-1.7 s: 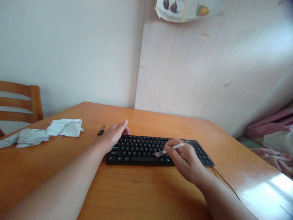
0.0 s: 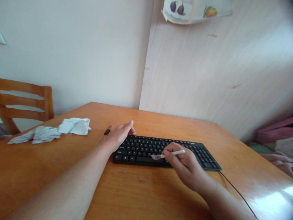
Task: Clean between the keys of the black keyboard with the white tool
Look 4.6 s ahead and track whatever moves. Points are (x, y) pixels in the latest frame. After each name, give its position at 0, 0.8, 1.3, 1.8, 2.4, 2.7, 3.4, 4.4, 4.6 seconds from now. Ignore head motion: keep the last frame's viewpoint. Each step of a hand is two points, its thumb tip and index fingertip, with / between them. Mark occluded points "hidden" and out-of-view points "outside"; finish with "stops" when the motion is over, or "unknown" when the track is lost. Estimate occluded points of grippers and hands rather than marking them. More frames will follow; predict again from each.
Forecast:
small white cleaning brush: (168, 155) (175, 143) (172, 142) (163, 143) (168, 148) (168, 150) (175, 143) (172, 139) (173, 139)
left hand: (133, 121)/(134, 132) (132, 121)/(133, 132) (135, 122)/(136, 134) (137, 123)/(137, 134) (136, 123)/(137, 135) (137, 123)/(137, 134) (138, 122)/(136, 131) (159, 143)/(153, 154) (159, 141)/(155, 153)
right hand: (166, 152)/(166, 159) (174, 144)/(169, 142) (170, 142)/(169, 143) (161, 144)/(159, 145) (167, 146)/(167, 151) (167, 147)/(169, 153) (176, 139)/(174, 147) (176, 137)/(172, 139) (178, 136)/(173, 139)

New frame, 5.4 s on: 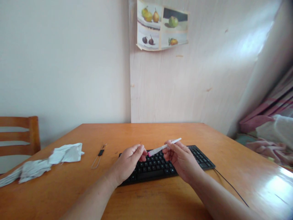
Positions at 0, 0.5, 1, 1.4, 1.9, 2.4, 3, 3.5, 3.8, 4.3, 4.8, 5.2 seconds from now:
small white cleaning brush: (165, 146) (163, 148) (170, 143) (167, 147) (150, 147) (150, 153) (154, 157) (157, 157) (155, 155) (151, 150) (147, 154) (149, 156)
left hand: (143, 146)/(147, 157) (152, 153)/(150, 167) (143, 146)/(142, 158) (123, 136)/(124, 144) (122, 139)/(125, 146) (125, 140)/(126, 147) stops
right hand: (169, 142)/(167, 145) (166, 145)/(163, 148) (173, 140)/(171, 143) (165, 145)/(167, 148) (148, 148)/(147, 153) (149, 154)/(149, 158) (153, 156)/(154, 162) (153, 153)/(156, 163) (152, 154)/(155, 162) (148, 151)/(147, 153) (145, 155)/(143, 157) (146, 156)/(146, 161)

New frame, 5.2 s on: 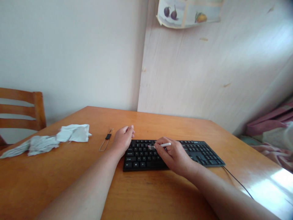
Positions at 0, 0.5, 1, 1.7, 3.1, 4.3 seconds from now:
small white cleaning brush: (160, 145) (162, 149) (165, 151) (168, 146) (158, 151) (163, 150)
right hand: (157, 146)/(157, 150) (159, 150)/(162, 154) (161, 149)/(164, 158) (164, 141)/(166, 151) (156, 149)/(157, 155) (160, 146)/(161, 155)

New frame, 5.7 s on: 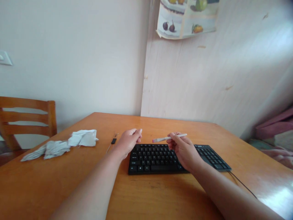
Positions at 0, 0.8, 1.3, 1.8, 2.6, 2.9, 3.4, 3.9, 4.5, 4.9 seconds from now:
small white cleaning brush: (169, 137) (152, 138) (151, 144) (152, 148) (156, 153) (154, 141) (149, 146) (150, 150) (152, 154) (155, 153)
right hand: (172, 134)/(171, 138) (148, 139)/(149, 143) (147, 144)/(149, 149) (149, 148)/(151, 155) (152, 152)/(155, 160) (150, 140)/(151, 146) (146, 147)/(145, 150) (146, 150)/(149, 156) (149, 155)/(149, 162) (152, 151)/(154, 160)

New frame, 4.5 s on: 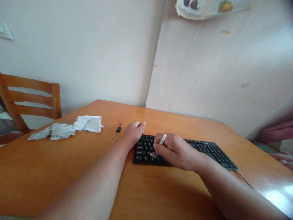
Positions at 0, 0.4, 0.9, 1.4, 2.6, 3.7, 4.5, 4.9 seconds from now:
small white cleaning brush: (159, 145) (163, 144) (170, 128) (171, 123) (153, 135) (153, 144) (157, 139) (151, 139)
left hand: (145, 123)/(143, 131) (145, 123)/(143, 131) (150, 119)/(151, 126) (160, 126)/(157, 139) (139, 118)/(140, 124) stops
right hand: (156, 146)/(156, 153) (159, 143)/(161, 152) (168, 124)/(168, 130) (171, 118)/(169, 124) (150, 135)/(149, 137) (150, 144)/(152, 150) (154, 138)/(154, 145) (149, 141)/(144, 139)

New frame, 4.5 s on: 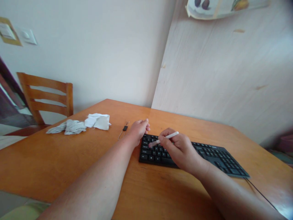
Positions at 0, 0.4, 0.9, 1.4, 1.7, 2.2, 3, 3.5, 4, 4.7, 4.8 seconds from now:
small white cleaning brush: (163, 139) (157, 139) (160, 146) (157, 146) (159, 148) (170, 144) (166, 147) (163, 133) (157, 137) (158, 144) (159, 144)
right hand: (161, 138)/(160, 145) (155, 141)/(150, 139) (157, 147)/(157, 153) (155, 148)/(154, 150) (157, 150)/(158, 153) (169, 143)/(171, 150) (162, 146)/(164, 154) (160, 134)/(158, 136) (155, 138)/(152, 142) (156, 143)/(158, 150) (156, 144)/(159, 152)

